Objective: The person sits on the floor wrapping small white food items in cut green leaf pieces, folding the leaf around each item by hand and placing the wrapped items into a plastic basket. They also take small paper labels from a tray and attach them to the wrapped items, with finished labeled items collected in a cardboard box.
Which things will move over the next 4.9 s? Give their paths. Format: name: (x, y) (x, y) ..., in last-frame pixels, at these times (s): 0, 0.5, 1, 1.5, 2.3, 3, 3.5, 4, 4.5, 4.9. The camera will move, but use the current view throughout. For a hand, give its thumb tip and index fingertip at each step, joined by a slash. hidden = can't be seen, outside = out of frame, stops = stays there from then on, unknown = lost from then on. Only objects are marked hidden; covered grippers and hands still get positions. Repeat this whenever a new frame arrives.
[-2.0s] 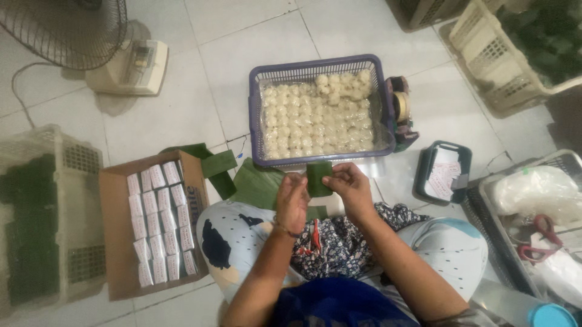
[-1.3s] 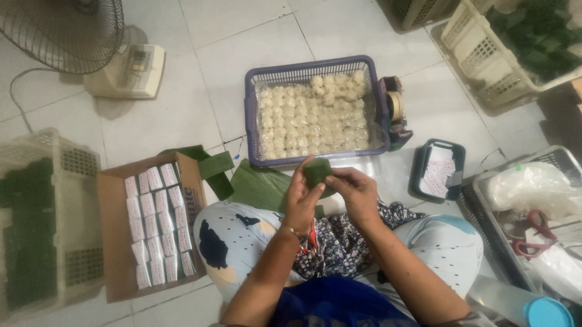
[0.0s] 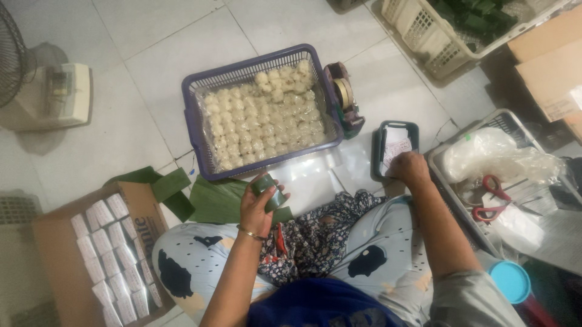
green leaf-wrapped packet: (267, 192) (268, 196) (268, 196) (269, 197) (265, 195) (266, 191) (259, 199) (250, 196) (288, 193) (295, 192)
small printed paper label: hidden hidden hidden hidden (388, 159) (310, 171) (268, 193) (257, 191) hidden hidden
left hand: (274, 189)/(266, 176) (275, 192)/(268, 177) (275, 194)/(268, 177) (277, 194)/(270, 178) (273, 191)/(266, 176) (279, 189)/(265, 168) (276, 192)/(258, 167) (262, 194)/(255, 171) (280, 185)/(283, 182) (279, 184)/(286, 182)
right hand: (391, 168)/(397, 168) (394, 170)/(396, 171) (392, 168)/(395, 165) (398, 162)/(403, 163) (383, 162)/(391, 157) (324, 173)/(323, 167) (284, 188)/(283, 181) (270, 210)/(270, 181) (301, 182)/(305, 165) (364, 116)/(362, 116)

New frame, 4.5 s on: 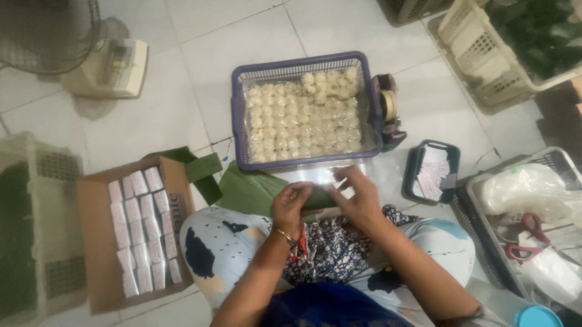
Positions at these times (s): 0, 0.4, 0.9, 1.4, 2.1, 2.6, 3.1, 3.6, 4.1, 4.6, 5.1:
green leaf-wrapped packet: (316, 197) (323, 196) (324, 193) (328, 188) (314, 211) (225, 195) (126, 203) (112, 191) stops
small printed paper label: hidden hidden hidden hidden (317, 204) (224, 194) (125, 202) (112, 191) stops
translucent plastic wrapping sheet: hidden hidden hidden hidden hidden hidden hidden (339, 204) (348, 200) (337, 200) (325, 202)
left hand: (307, 188)/(309, 186) (305, 187)/(312, 186) (307, 184)/(308, 185) (326, 199)/(323, 193) (326, 210)/(323, 203) (251, 197)/(236, 186) (154, 186)/(140, 193) (189, 164)/(180, 157) (342, 200)/(342, 203) (332, 199)/(321, 203) (319, 197)/(320, 192)
right hand: (328, 189)/(335, 172) (398, 134)/(395, 134) (399, 143)/(397, 139) (377, 154)/(376, 151) (335, 203)/(332, 187) (296, 199)/(294, 159) (332, 207)/(337, 188) (386, 191)/(390, 185) (370, 194)/(369, 191) (360, 189)/(362, 185) (343, 189)/(337, 187)

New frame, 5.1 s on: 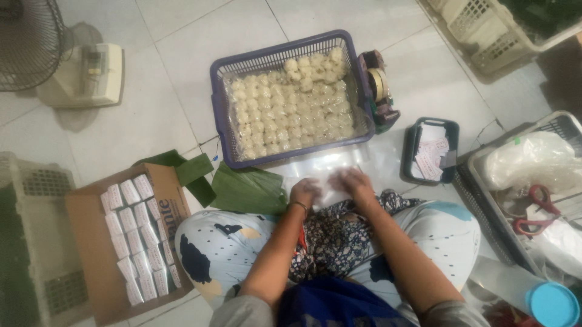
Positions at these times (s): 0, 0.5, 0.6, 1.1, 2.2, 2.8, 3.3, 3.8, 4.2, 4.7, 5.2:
translucent plastic wrapping sheet: (326, 189) (223, 102) (224, 70) (321, 84) (343, 134) (308, 163) (301, 161) (291, 160) (300, 164) (307, 182) (321, 186)
small white food ball: hidden hidden hidden (304, 92) (324, 155) (309, 166) (291, 178) (284, 175) (292, 175) (314, 181) (330, 185)
left hand: (319, 184)/(320, 179) (218, 107)/(217, 98) (233, 73)/(230, 51) (312, 92)/(308, 90) (315, 155)/(313, 151) (261, 164)/(300, 148) (272, 174)/(290, 159) (297, 176)/(284, 159) (306, 177)/(290, 152) (299, 176)/(313, 174) (225, 194)/(212, 186)
right hand: (341, 174)/(336, 172) (331, 188)/(326, 186) (329, 192)/(325, 188) (324, 204)/(320, 198) (321, 165)/(328, 145) (312, 166)/(317, 156) (297, 194)/(297, 182) (297, 199)/(301, 165) (308, 189)/(312, 167) (311, 192)/(313, 173) (334, 188)/(328, 180)

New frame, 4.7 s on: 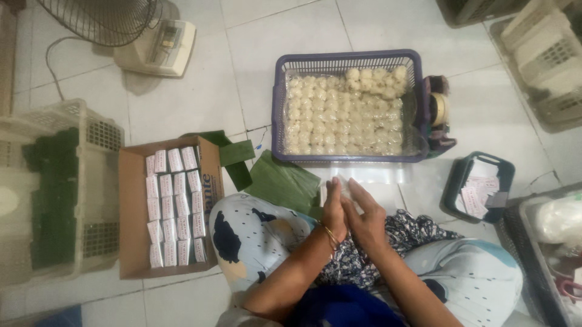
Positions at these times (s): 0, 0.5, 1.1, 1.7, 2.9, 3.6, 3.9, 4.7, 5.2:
translucent plastic wrapping sheet: (343, 189) (354, 197) (360, 202) (350, 207) (357, 200) (373, 207) (374, 209) (349, 195) (331, 255)
small white food ball: (351, 190) (362, 198) (370, 204) (359, 208) (364, 201) (382, 210) (383, 212) (359, 196) (368, 203)
green leaf wrapper piece: hidden hidden hidden (296, 202) (288, 177) (283, 176) (282, 177) (320, 210) (333, 216)
broad green leaf piece: (284, 183) (284, 183) (284, 183) (297, 179) (285, 175) stops
left hand: (336, 182)/(348, 183) (255, 184)/(245, 173) (270, 188)/(260, 156) (283, 180)/(287, 158) (299, 203)/(291, 176) (298, 183)/(303, 170) (297, 175)/(301, 169) (318, 202)/(319, 201) (300, 192)/(337, 210)
right hand: (347, 200)/(352, 181) (367, 201)/(361, 192) (379, 203)/(370, 201) (362, 208)/(356, 205) (367, 205)/(361, 194) (387, 212)/(381, 202) (386, 214)/(379, 206) (362, 204)/(355, 188) (359, 264)/(338, 251)

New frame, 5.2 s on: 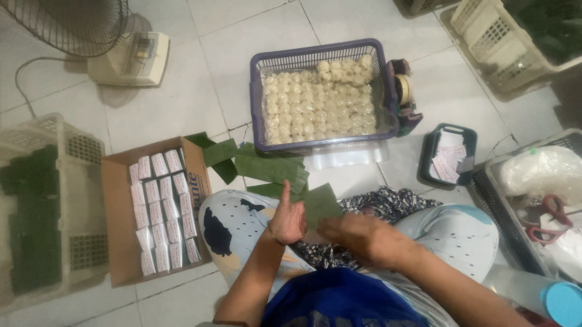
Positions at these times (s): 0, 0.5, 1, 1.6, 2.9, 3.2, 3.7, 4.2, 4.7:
translucent plastic wrapping sheet: (318, 235) (350, 191) (321, 185) hidden hidden hidden hidden hidden hidden
small white food ball: (349, 186) (359, 192) (323, 185) hidden hidden hidden hidden hidden hidden
green leaf wrapper piece: (318, 205) (301, 178) (305, 192) (326, 177) (335, 194) (350, 174) (343, 176) (317, 178) (318, 177)
left hand: (284, 185)/(321, 198) (300, 175)/(293, 173) (294, 170)/(318, 167) (326, 175)/(317, 163) (324, 186)/(318, 180) (322, 170)/(305, 162) (304, 170)/(304, 171) (293, 176)/(300, 170) (321, 180)/(317, 165)
right hand: (346, 240)/(324, 230) (362, 199)/(358, 185) (328, 184)/(326, 173) (328, 193)/(326, 181) (336, 195)/(341, 188) (352, 172)/(358, 162) (341, 174)/(346, 168) (325, 176)/(328, 170) (332, 176)/(330, 171)

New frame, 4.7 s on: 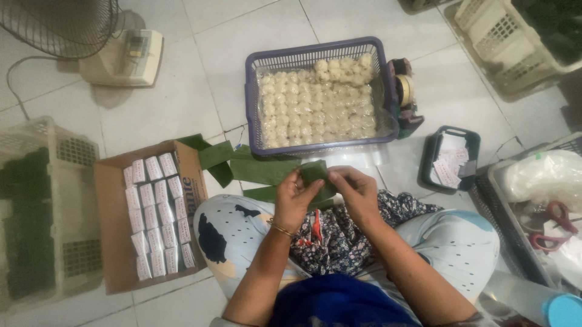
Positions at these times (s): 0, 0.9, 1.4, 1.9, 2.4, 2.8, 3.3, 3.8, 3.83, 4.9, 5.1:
green leaf wrapper piece: (316, 179) (318, 193) (310, 191) (305, 192) (302, 191) (321, 193) (331, 192) (333, 187) (333, 185) (322, 192) (283, 186)
small printed paper label: hidden (443, 164) (424, 147) (319, 188) (309, 190) hidden hidden hidden hidden (324, 188) (284, 182)
left hand: (319, 183)/(315, 167) (324, 189)/(319, 175) (316, 188)/(310, 172) (311, 192)/(305, 170) (309, 186)/(300, 171) (314, 184)/(316, 179) (313, 183)/(319, 183) (319, 182)/(318, 181) (320, 182)/(318, 180) (319, 206)/(311, 186) (282, 194)/(273, 179)
right hand: (331, 179)/(328, 174) (439, 173)/(444, 175) (434, 151)/(431, 152) (329, 188)/(328, 178) (312, 209)/(316, 181) (338, 189)/(337, 169) (411, 122)/(408, 123) (414, 136)/(417, 135) (412, 136)/(415, 135) (329, 197)/(323, 178) (308, 195)/(304, 153)

